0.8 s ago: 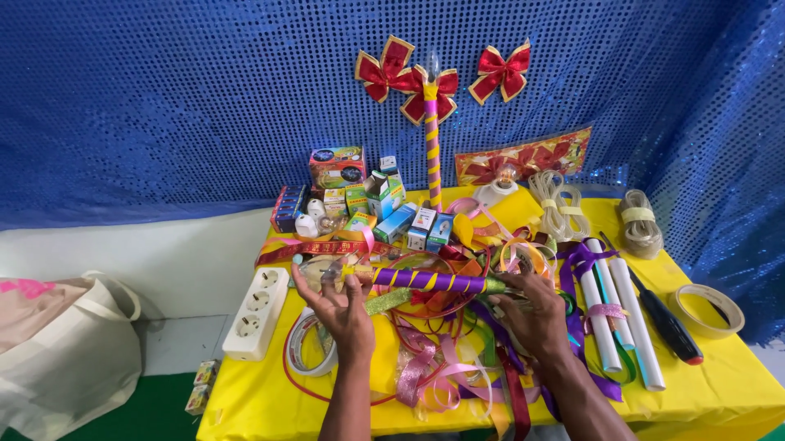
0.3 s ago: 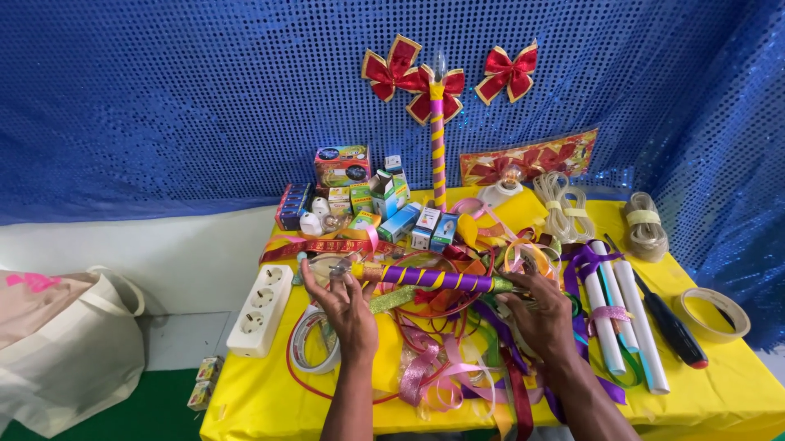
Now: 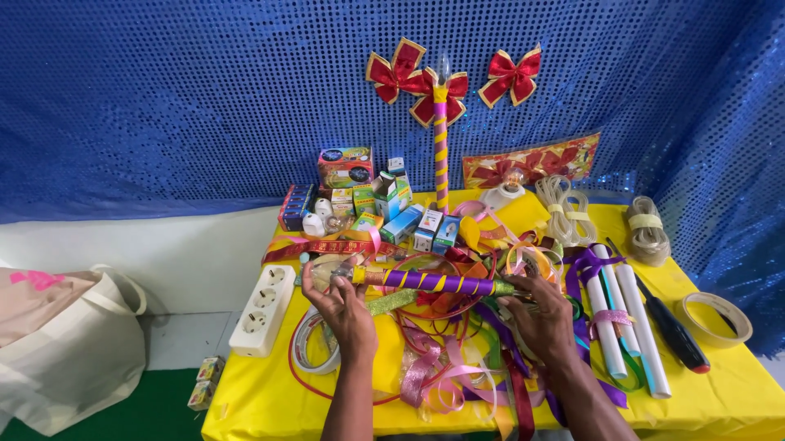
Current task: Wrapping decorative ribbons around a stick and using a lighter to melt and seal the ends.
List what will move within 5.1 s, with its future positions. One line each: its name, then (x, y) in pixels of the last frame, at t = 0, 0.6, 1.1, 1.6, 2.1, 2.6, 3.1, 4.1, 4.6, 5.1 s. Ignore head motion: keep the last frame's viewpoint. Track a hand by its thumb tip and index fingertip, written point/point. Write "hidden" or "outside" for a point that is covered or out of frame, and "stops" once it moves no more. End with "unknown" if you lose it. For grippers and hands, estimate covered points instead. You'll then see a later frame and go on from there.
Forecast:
left hand: (335, 277)/(305, 264) (338, 277)/(317, 257) (371, 275)/(316, 261) (376, 278)/(329, 252) (379, 279)/(333, 250) (377, 279)/(352, 254) (375, 275)/(351, 253) (376, 274)/(356, 251) stops
right hand: (501, 298)/(506, 282) (500, 296)/(506, 281) (498, 299)/(504, 283) (498, 299)/(505, 285) (499, 297)/(502, 284) (499, 298)/(502, 286) (489, 290)/(497, 274) (396, 286)/(385, 278) (388, 283)/(379, 268) (389, 284)/(383, 273)

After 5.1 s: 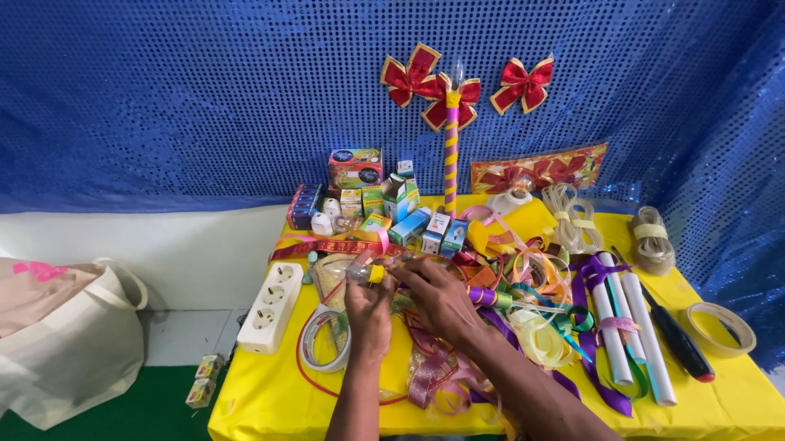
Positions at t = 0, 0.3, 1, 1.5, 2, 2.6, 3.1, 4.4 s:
left hand: (392, 278)/(371, 253) (394, 276)/(372, 253) (375, 278)/(349, 253) (371, 278)/(351, 259) (369, 274)/(361, 258) (375, 273)/(366, 263) (380, 278)/(371, 267) (410, 286)/(378, 252)
right hand: (401, 286)/(395, 276) (400, 287)/(401, 276) (495, 319)/(488, 300) (487, 314)/(488, 288) (480, 314)/(484, 293) (480, 316)/(489, 298) (494, 311)/(502, 292) (493, 311)/(501, 295)

